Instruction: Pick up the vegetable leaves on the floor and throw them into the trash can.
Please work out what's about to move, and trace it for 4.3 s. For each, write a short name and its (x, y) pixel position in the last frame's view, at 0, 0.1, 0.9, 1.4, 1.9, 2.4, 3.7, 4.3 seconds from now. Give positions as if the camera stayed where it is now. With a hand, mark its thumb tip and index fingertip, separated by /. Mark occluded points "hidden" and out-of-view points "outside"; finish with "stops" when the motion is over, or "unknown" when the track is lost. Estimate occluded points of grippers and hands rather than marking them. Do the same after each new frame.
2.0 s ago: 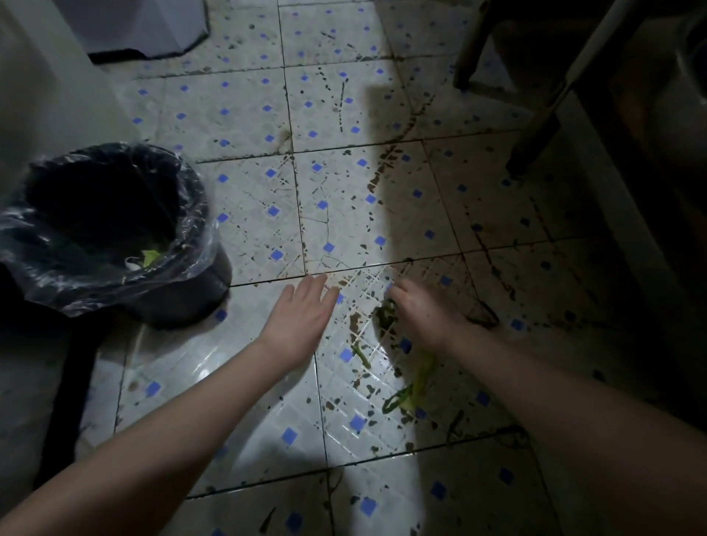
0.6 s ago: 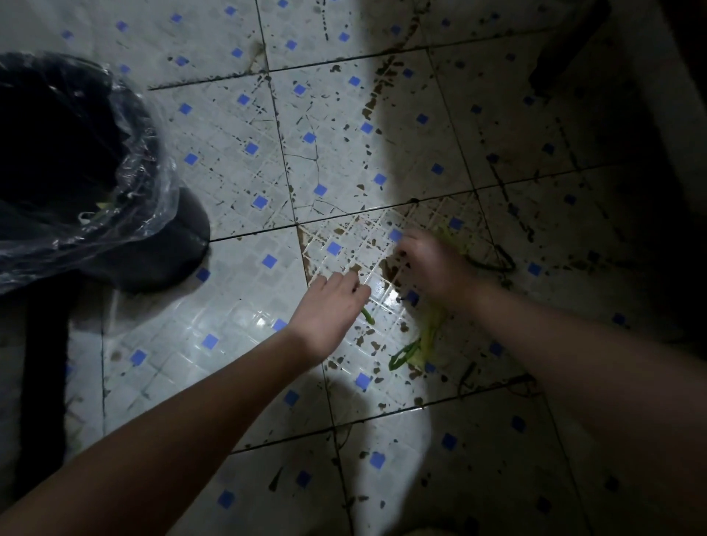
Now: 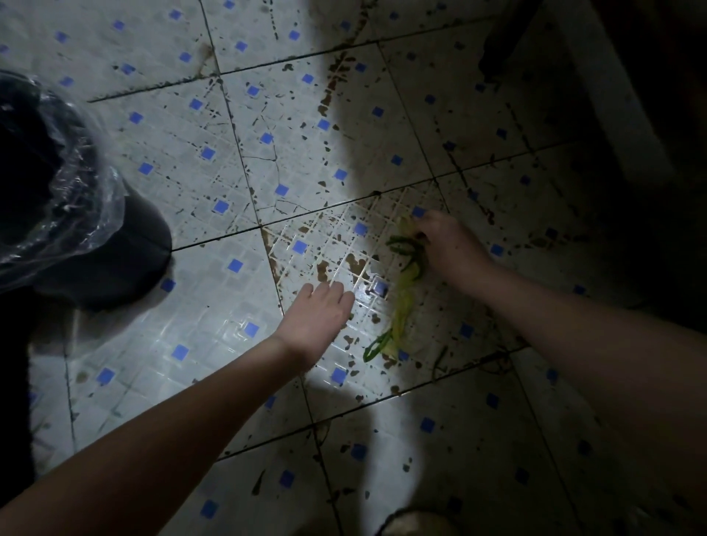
pale vegetable leaf with looped green stem: (391, 334) (391, 334) (409, 309) (418, 331) (344, 272) (94, 131) (32, 237) (32, 237)
left hand: (328, 312)/(346, 297) (348, 316)/(362, 305) (402, 339)/(412, 315) (399, 341)/(406, 332) (301, 293)/(326, 284) (1, 182)/(16, 143) outside (191, 194)/(229, 149)
right hand: (434, 237)/(414, 234) (438, 236)/(420, 235) (476, 240)/(454, 239) (479, 239)/(457, 239) (439, 215)/(423, 222) (283, 166)/(259, 163) (111, 147)/(60, 139) (394, 155)/(369, 142)

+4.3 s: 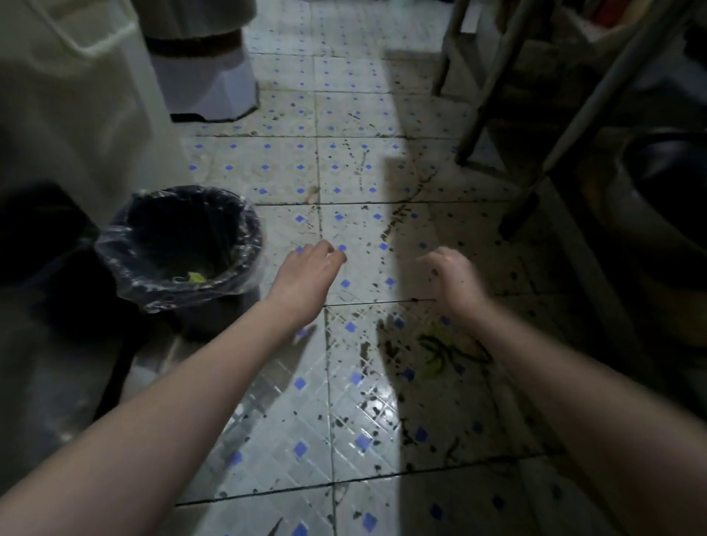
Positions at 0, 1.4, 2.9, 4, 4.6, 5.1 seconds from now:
yellow-green leaf with curved stem: (431, 343) (439, 343) (403, 332) (385, 326) (326, 274) (214, 246)
green vegetable stalks with leaf: (446, 358) (450, 357) (435, 357) (442, 343) (399, 289) (295, 249)
left hand: (311, 272)/(340, 251) (424, 329)/(436, 321) (378, 331)/(394, 311) (361, 324)/(374, 309) (289, 280)/(304, 265) (178, 257)/(178, 241)
right hand: (438, 274)/(422, 263) (481, 360)/(471, 353) (445, 341)/(446, 345) (445, 340)/(446, 334) (409, 285)/(407, 281) (299, 242)/(298, 235)

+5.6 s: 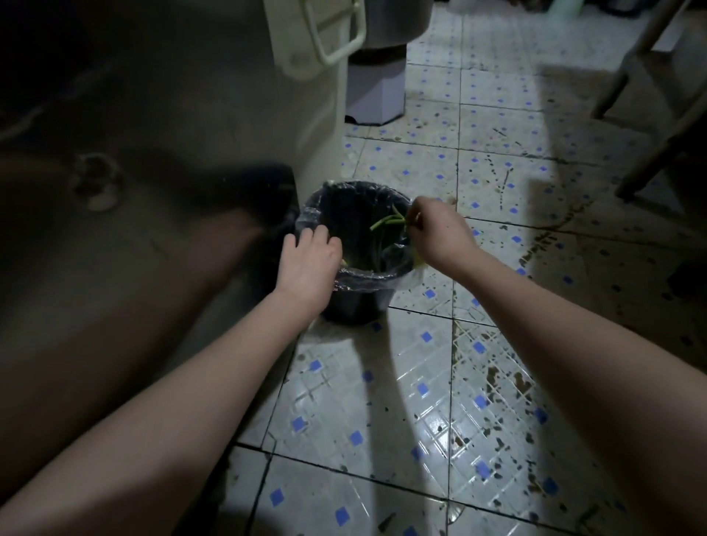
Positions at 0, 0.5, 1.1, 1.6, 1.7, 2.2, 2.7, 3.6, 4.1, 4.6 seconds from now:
small dark vegetable stem: (587, 515) (587, 515) (587, 515) (587, 515) (587, 515) (588, 518) (589, 521) (637, 455) (620, 443) (607, 426)
left hand: (318, 264)/(331, 239) (358, 258)/(362, 237) (460, 304)/(471, 283) (461, 396)/(473, 374) (451, 425)/(464, 403) (472, 465)/(491, 445) (495, 474)/(510, 453) (527, 418)/(534, 402) (522, 414)/(523, 403) (520, 403)/(540, 396)
right hand: (413, 223)/(410, 219) (436, 229)/(430, 225) (594, 319)/(579, 306) (599, 453)/(584, 444) (600, 465)/(587, 457) (589, 528)/(571, 501) outside/(588, 518) (658, 467)/(637, 454) (649, 449)/(629, 445) (630, 437)/(613, 429)

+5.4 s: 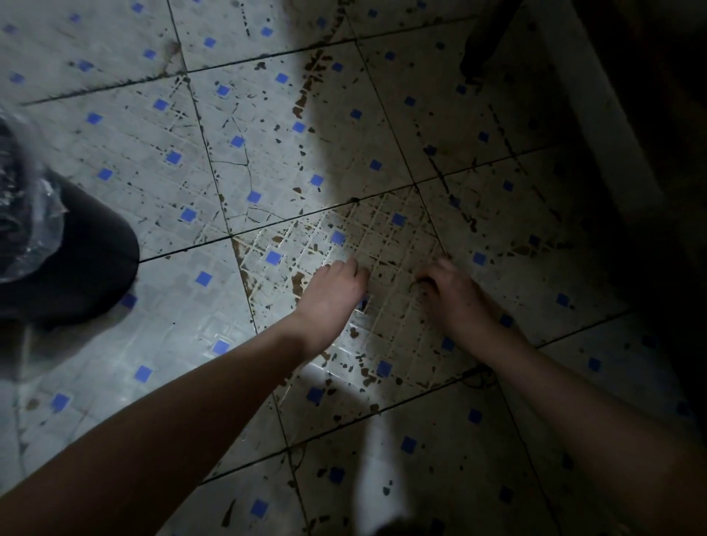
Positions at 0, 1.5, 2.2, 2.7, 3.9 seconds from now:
small dark vegetable stem: (420, 282) (320, 295) (195, 211) outside hidden
tiny pale vegetable scrap: hidden (212, 319) (20, 194) outside hidden
left hand: (346, 283)/(359, 278) (199, 308)/(200, 308) outside outside outside
right hand: (426, 279)/(414, 275) (342, 288)/(325, 281) (230, 198)/(214, 193) outside (114, 177)/(88, 159)

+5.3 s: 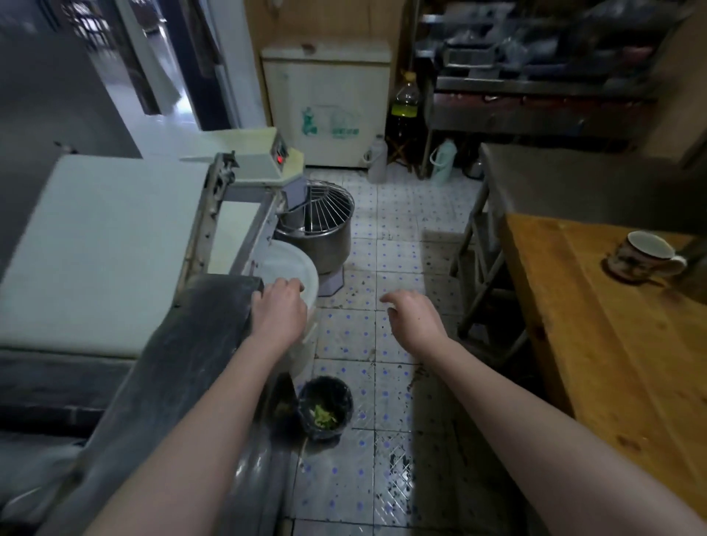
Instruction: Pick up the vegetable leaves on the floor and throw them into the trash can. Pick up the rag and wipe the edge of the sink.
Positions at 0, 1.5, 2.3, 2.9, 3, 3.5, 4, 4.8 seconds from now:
left hand: (295, 295)/(298, 283) outside unknown
right hand: (395, 305)/(382, 293) outside unknown

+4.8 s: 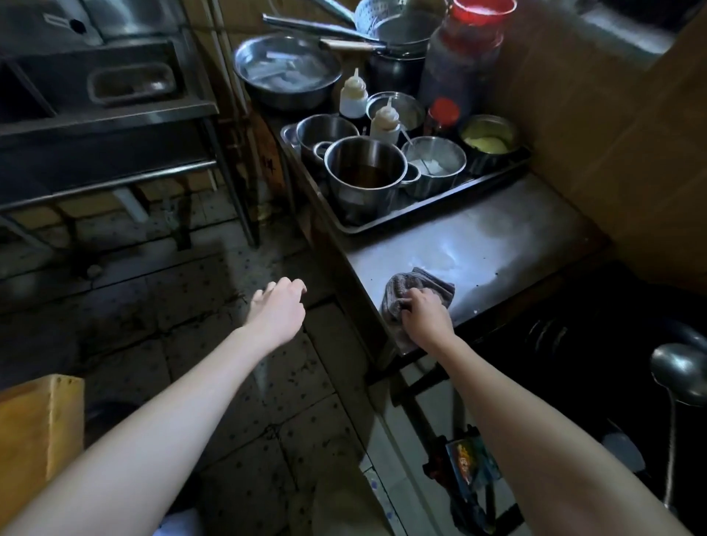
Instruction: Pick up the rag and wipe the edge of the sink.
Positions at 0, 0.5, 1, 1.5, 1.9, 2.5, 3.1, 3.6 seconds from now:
gray striped rag: (415, 298) (418, 293) (326, 268) (218, 196) (186, 142) (158, 100) (149, 113) (140, 110)
left hand: (293, 297)/(300, 285) (294, 283)/(299, 274) (204, 255)/(206, 245) (70, 211)/(75, 203) (26, 166)/(32, 160) (32, 120)/(35, 118) (51, 110)/(56, 110) (47, 92)/(52, 92)
right hand: (408, 310)/(408, 297) (410, 302)/(404, 295) (334, 269)/(329, 269) (213, 185)/(202, 182) (187, 144)/(168, 129) (156, 84)/(142, 80) (139, 105)/(130, 101) (135, 98)/(126, 91)

